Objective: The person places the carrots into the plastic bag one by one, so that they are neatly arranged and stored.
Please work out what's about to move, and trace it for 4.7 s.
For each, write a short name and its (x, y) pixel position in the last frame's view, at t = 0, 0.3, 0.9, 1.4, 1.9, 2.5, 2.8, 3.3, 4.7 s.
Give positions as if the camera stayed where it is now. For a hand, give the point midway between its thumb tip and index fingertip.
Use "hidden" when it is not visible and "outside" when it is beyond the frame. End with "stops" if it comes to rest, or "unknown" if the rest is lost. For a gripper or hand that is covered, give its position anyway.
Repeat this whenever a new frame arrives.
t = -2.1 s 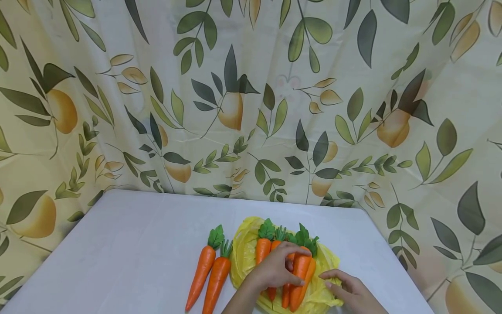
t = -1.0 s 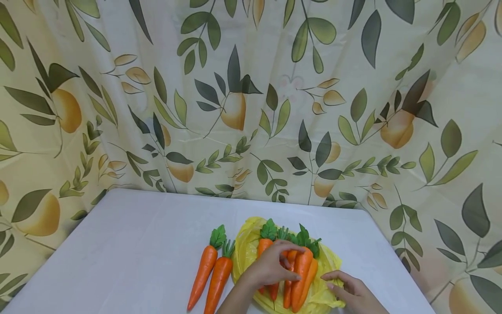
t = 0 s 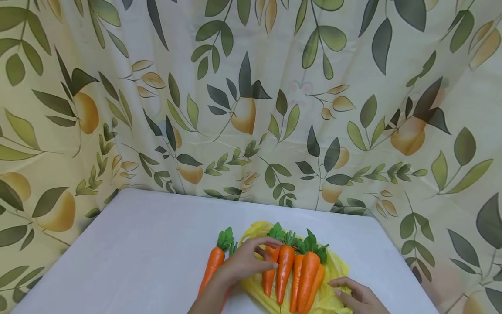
orange carrot with broad green leaves: (211, 271) (211, 271) (202, 277) (188, 270) (181, 267) (185, 268) (185, 268) (185, 270) (197, 261)
left hand: (289, 256) (267, 253) (236, 244) (213, 239) (202, 239) (203, 245) (205, 248) (206, 254) (216, 243)

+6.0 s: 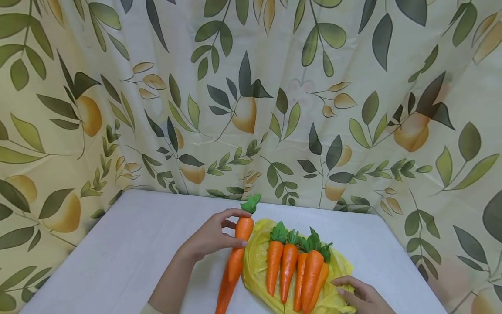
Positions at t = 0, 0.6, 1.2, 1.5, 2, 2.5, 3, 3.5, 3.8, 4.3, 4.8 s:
orange carrot with broad green leaves: (239, 246) (259, 248) (272, 255) (276, 258) (286, 262) (291, 266) (295, 273) (295, 275) stops
left hand: (258, 230) (278, 232) (291, 238) (294, 241) (301, 244) (309, 249) (314, 257) (316, 260) (317, 261) (314, 261) (312, 260)

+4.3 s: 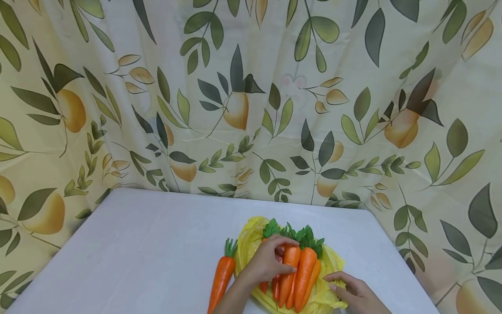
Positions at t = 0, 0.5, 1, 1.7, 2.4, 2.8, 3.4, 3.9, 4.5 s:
orange carrot with spiky green stems: (221, 282) (221, 282) (221, 282) (221, 282) (200, 285) (191, 284) stops
left hand: (306, 258) (305, 257) (295, 252) (269, 258) (232, 251) (221, 249) (210, 251) (215, 259) (215, 264)

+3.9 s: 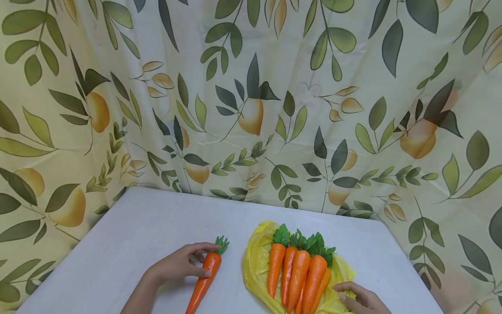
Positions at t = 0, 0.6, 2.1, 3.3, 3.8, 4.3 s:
orange carrot with spiky green stems: (205, 280) (205, 280) (212, 268) (243, 258) (256, 259) (267, 260)
left hand: (225, 260) (225, 265) (230, 248) (260, 237) (272, 238) (283, 240)

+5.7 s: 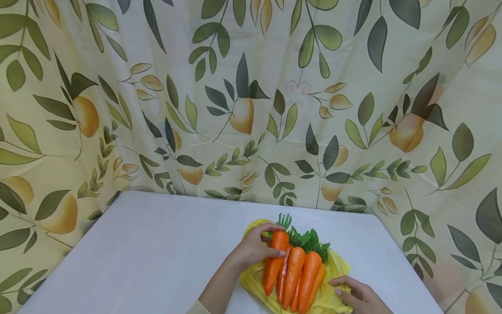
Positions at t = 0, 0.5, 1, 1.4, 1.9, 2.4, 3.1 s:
left hand: (294, 243) (295, 246) (294, 249) (293, 250) (293, 249) (293, 247) (280, 239)

